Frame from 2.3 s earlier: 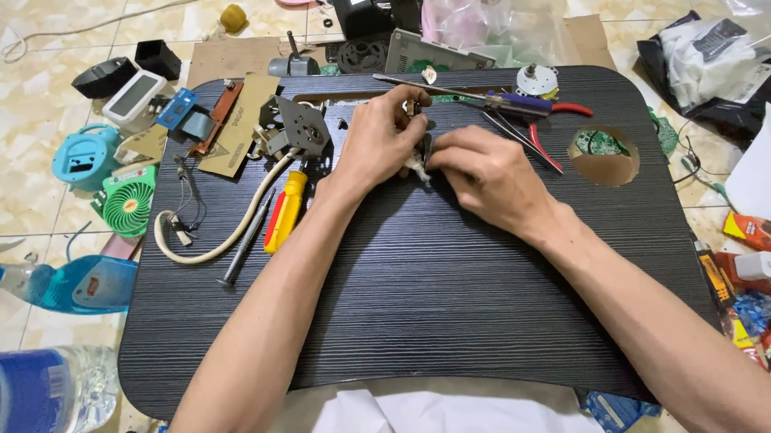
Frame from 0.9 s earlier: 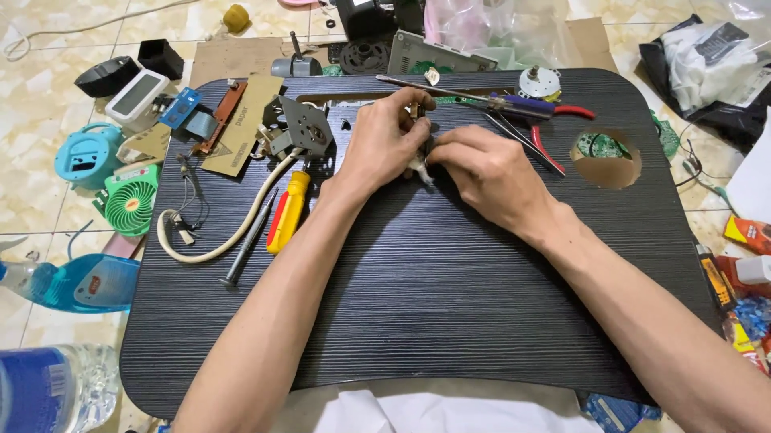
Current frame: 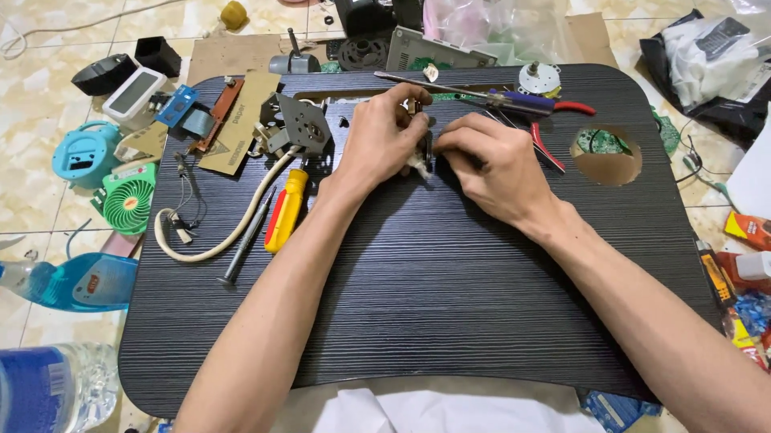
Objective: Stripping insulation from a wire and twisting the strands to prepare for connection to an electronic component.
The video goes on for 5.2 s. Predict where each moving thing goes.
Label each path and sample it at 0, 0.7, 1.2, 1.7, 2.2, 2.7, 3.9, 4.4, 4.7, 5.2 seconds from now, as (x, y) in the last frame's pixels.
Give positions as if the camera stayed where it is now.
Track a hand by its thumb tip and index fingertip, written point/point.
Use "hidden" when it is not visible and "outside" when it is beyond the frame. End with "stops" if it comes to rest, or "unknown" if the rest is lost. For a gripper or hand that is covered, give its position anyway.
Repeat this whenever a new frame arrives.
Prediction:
small metal and white plastic component: (418, 142) (417, 143) (413, 132) (425, 146) (430, 133) (439, 129) stops
left hand: (422, 122)/(432, 100) (422, 122)/(433, 103) (414, 110)/(401, 87) (449, 139)/(429, 109) (438, 116)/(434, 105) (444, 129)/(440, 115) (433, 133)/(442, 125) (435, 133)/(446, 126) (437, 135)/(446, 128) (438, 140)/(449, 128)
right hand: (449, 144)/(437, 151) (443, 157)/(431, 165) (466, 139)/(457, 128) (480, 127)/(470, 116) (480, 123)/(475, 112) (470, 111)/(477, 95) (464, 121)/(456, 118) (464, 120)/(456, 117) (459, 121)/(449, 117) (453, 127)/(448, 122)

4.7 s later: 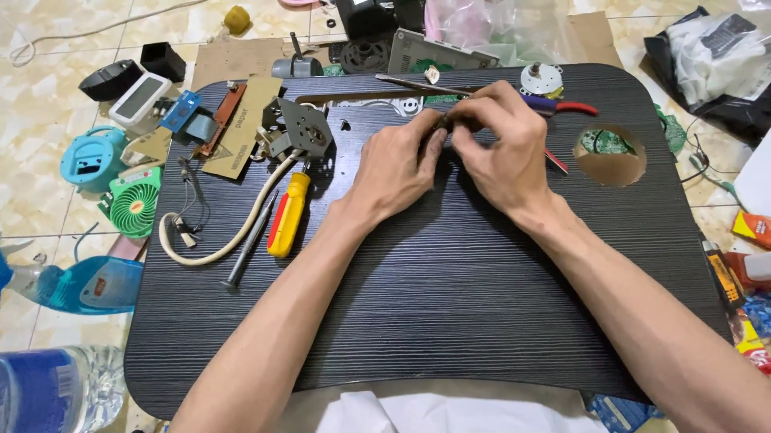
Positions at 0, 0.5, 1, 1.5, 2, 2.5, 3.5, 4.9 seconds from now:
right hand: (459, 119)/(449, 115) (453, 125)/(448, 120) (454, 131)/(449, 125) (470, 121)/(459, 119) (461, 128)/(454, 125) (460, 131)/(450, 129) (457, 138)/(449, 136) (456, 128)/(444, 135)

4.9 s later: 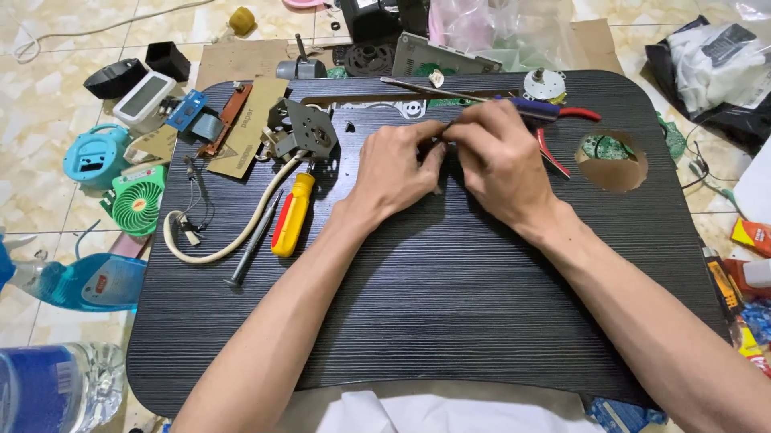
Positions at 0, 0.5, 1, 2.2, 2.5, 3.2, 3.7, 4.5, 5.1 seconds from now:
left hand: (431, 146)/(449, 131) (432, 149)/(447, 133) (436, 150)/(450, 135) (446, 139)/(450, 109) (445, 139)/(451, 114) (444, 139)/(453, 118) (445, 139)/(454, 118) (448, 137)/(458, 114) (450, 143)/(462, 126)
right hand: (459, 131)/(447, 137) (469, 120)/(457, 126) (459, 132)/(448, 141) (481, 107)/(481, 96) (472, 114)/(470, 102) (472, 109)/(463, 106) (466, 105)/(461, 105) (474, 109)/(464, 108) (475, 109)/(465, 106)

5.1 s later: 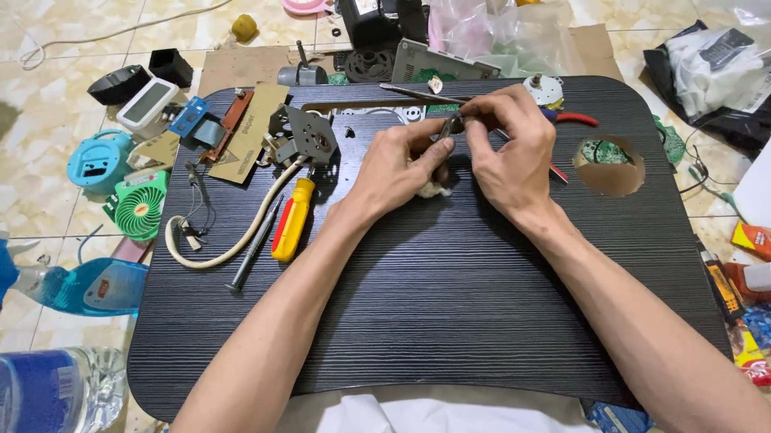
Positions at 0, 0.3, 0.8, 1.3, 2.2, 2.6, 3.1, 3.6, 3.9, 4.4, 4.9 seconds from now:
small metal and white plastic component: (442, 142) (440, 142) (441, 144) (435, 141) (442, 134) (441, 146) (438, 156) stops
left hand: (448, 147)/(460, 130) (446, 147)/(457, 129) (446, 149)/(457, 130) (445, 134)/(453, 116) (442, 128)/(435, 128) (437, 111)/(428, 131) (436, 153)/(438, 147) stops
right hand: (473, 113)/(462, 111) (463, 116)/(451, 116) (463, 117)/(453, 119) (479, 116)/(468, 113) (478, 124)/(471, 113) (462, 126)/(457, 117) (464, 136)/(453, 113) (467, 153)/(457, 141) (465, 158)/(458, 141) (454, 154)/(448, 143) (452, 156)/(447, 142)

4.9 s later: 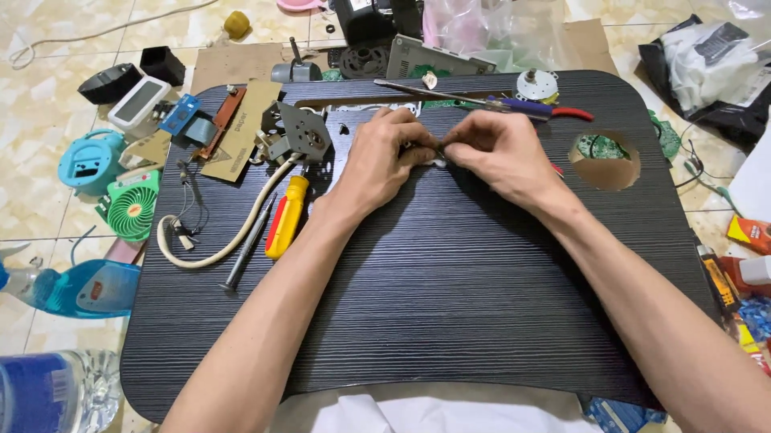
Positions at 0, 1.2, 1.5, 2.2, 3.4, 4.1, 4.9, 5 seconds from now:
left hand: (433, 154)/(433, 150) (435, 142)/(433, 153) (437, 140)/(434, 155) (430, 138)/(435, 148) (434, 137)/(436, 150) (426, 136)/(429, 149) stops
right hand: (449, 154)/(444, 140) (445, 149)/(443, 137) (444, 143)/(452, 129) (454, 153)/(455, 142) (453, 146)/(455, 136) (461, 141)/(460, 130) (457, 153)/(456, 147) (463, 144)/(460, 141)

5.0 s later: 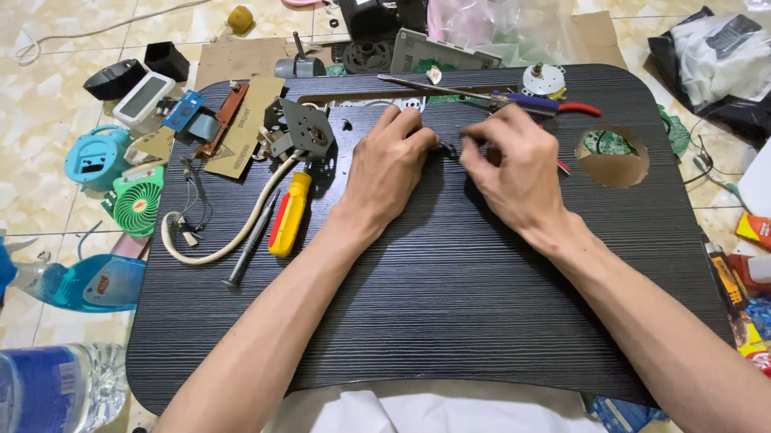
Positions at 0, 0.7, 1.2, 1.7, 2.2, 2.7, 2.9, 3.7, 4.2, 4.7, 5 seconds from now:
small metal and white plastic component: (443, 147) (444, 147) (446, 147) (445, 145) (442, 141) (442, 144) (443, 148) (442, 145) (437, 147) (436, 132) (442, 132)
left hand: (427, 132)/(430, 145) (431, 131)/(430, 146) (437, 134)/(436, 148) (435, 135)/(435, 151) (429, 133)/(431, 149) (431, 136)/(432, 148) (427, 138)/(430, 147) (421, 137)/(428, 146) (446, 153)/(434, 141) (446, 140)/(431, 137) (439, 137)/(435, 136)
right hand: (466, 140)/(464, 137) (459, 153)/(456, 145) (460, 146)/(450, 130) (456, 147)/(451, 135) (448, 145)/(448, 132) (455, 146)/(450, 137) (462, 127)/(456, 118) (461, 129)/(456, 118) (467, 132)/(464, 117) (460, 133)/(454, 119) (453, 141)/(451, 125)

